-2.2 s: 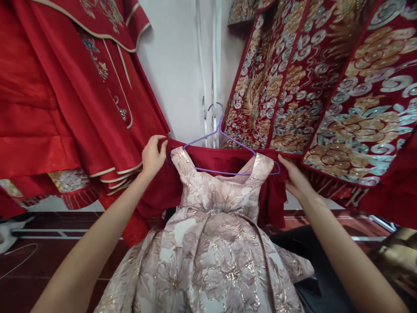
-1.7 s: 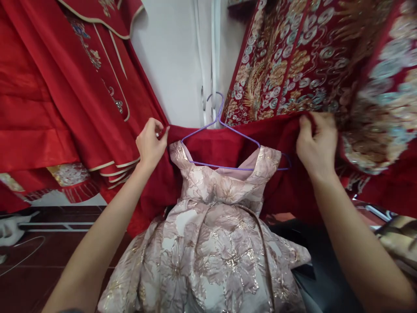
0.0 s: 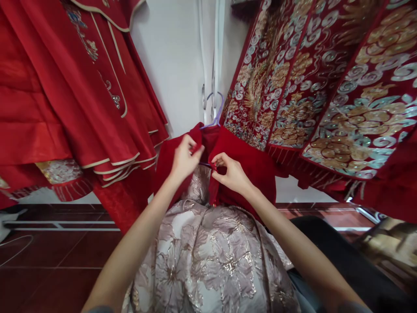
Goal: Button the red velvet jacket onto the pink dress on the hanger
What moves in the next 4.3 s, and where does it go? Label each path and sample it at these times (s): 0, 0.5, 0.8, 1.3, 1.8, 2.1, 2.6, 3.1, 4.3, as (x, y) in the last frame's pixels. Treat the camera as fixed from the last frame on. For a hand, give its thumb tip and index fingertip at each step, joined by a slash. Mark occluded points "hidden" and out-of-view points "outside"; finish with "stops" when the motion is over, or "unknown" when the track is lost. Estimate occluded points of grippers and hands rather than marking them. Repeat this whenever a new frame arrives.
red velvet jacket: (218, 165) (215, 171) (214, 172) (215, 173) (215, 175) (214, 175) (216, 175) (216, 176) (215, 173)
left hand: (199, 148)/(194, 148) (205, 168)/(200, 160) (209, 169)/(209, 166) (214, 169)/(214, 169) (215, 170)/(214, 169) (215, 169)/(215, 169) (216, 170)/(214, 173) (215, 169)/(215, 173) (198, 186)/(208, 185)
right hand: (216, 172)/(214, 164) (217, 167)/(212, 164) (218, 167)/(211, 164) (221, 164)/(213, 160) (218, 166)/(224, 153) (219, 168)/(225, 154) (219, 169)/(227, 153) (218, 168)/(222, 153) (218, 190)/(218, 183)

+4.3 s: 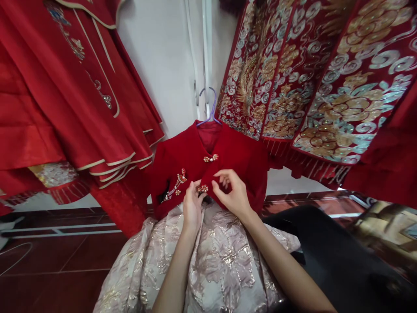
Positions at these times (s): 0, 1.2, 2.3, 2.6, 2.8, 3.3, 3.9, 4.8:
left hand: (194, 181)/(204, 180) (196, 177)/(189, 172) (187, 175)/(186, 170) (187, 177)/(186, 172) (186, 175)/(185, 173) (178, 211)/(173, 199) (210, 215)/(215, 217) (198, 207)/(197, 205)
right hand: (214, 184)/(214, 178) (194, 176)/(199, 175) (190, 171)/(192, 171) (191, 172)/(190, 170) (189, 170)/(188, 169) (213, 199)/(212, 193) (226, 194)/(230, 187) (201, 200)/(194, 199)

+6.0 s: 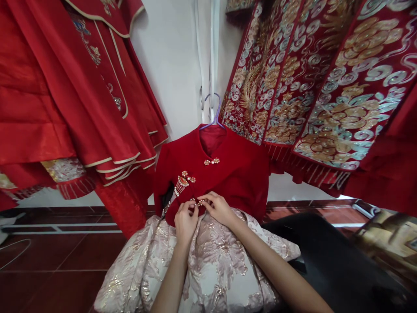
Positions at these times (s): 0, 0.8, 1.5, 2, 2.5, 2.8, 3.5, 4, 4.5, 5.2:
left hand: (195, 206)/(195, 204) (195, 206)/(194, 203) (195, 206)/(195, 202) (195, 206)/(195, 202) (196, 205)/(189, 202) (172, 207)/(170, 203) (197, 207)/(196, 206) (196, 204)/(196, 204) (189, 179)/(189, 178) (202, 169)/(208, 175)
right hand: (203, 202)/(197, 199) (199, 202)/(195, 200) (199, 203)/(194, 199) (199, 203)/(196, 200) (201, 203)/(197, 202) (221, 191)/(218, 191) (203, 205)/(202, 200) (204, 207)/(203, 203) (209, 199)/(207, 202) (207, 199)/(207, 197)

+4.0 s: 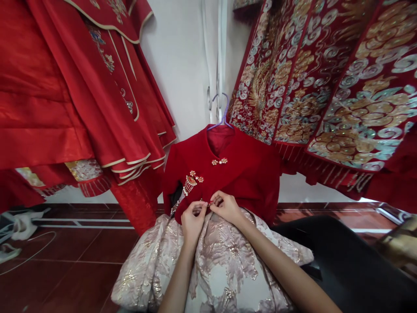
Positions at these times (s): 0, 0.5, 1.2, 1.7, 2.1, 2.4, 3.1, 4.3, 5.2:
red velvet jacket: (221, 172) (221, 170) (221, 171) (222, 171) (224, 171) (224, 170) (220, 151) (176, 188) (176, 188)
pink floral brocade dress: (215, 256) (215, 256) (215, 256) (215, 256) (215, 256) (215, 256) (215, 256) (214, 233) (215, 240)
left hand: (204, 203)/(204, 203) (197, 178)/(197, 177) (211, 168)/(216, 174) (223, 162)/(221, 161) (224, 161)/(225, 161) (223, 161)/(223, 160) (194, 151)/(194, 149) (170, 154)/(171, 154) (184, 145)/(194, 155)
right hand: (213, 206)/(211, 202) (217, 199)/(216, 201) (216, 198)/(215, 196) (215, 199)/(215, 194) (219, 195)/(216, 194) (231, 182)/(229, 180) (236, 172)/(251, 154) (271, 158)/(268, 160) (261, 205)/(255, 200)

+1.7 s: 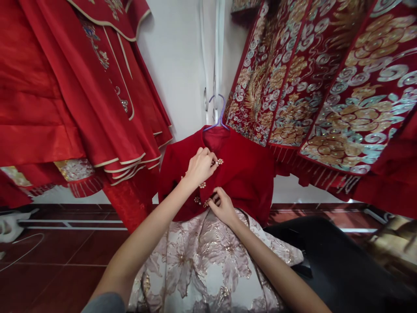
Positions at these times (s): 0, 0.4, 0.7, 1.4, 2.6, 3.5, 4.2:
red velvet jacket: (218, 173) (219, 173) (219, 171) (216, 152) (171, 190) stops
pink floral brocade dress: (210, 256) (210, 256) (210, 256) (210, 256) (207, 236) (208, 243) (218, 240)
purple wire hanger: (219, 124) (219, 124) (219, 124) (219, 124) (219, 124) (219, 124) (221, 136)
left hand: (218, 163)/(216, 162) (219, 163)/(220, 163) (219, 162)/(219, 161) (189, 153)/(190, 150) (165, 154)/(166, 155) (180, 146)/(190, 156) (200, 161)/(198, 161)
right hand: (210, 200)/(210, 195) (214, 197)/(211, 195) (226, 183)/(224, 182) (231, 174)/(246, 156) (266, 161)/(263, 163) (255, 207)/(250, 202) (269, 190)/(267, 190)

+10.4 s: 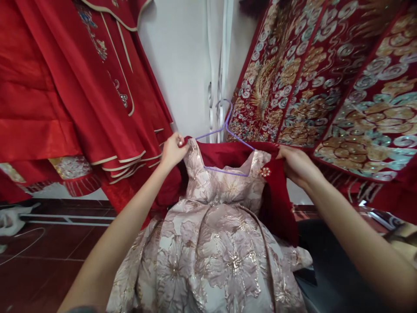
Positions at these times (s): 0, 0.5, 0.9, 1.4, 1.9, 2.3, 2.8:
red velvet jacket: (228, 158) (219, 161) (224, 158) (224, 172) (219, 167) stops
left hand: (188, 149)/(185, 147) (215, 176)/(217, 171) (205, 174)/(206, 170) (216, 174)/(217, 170) stops

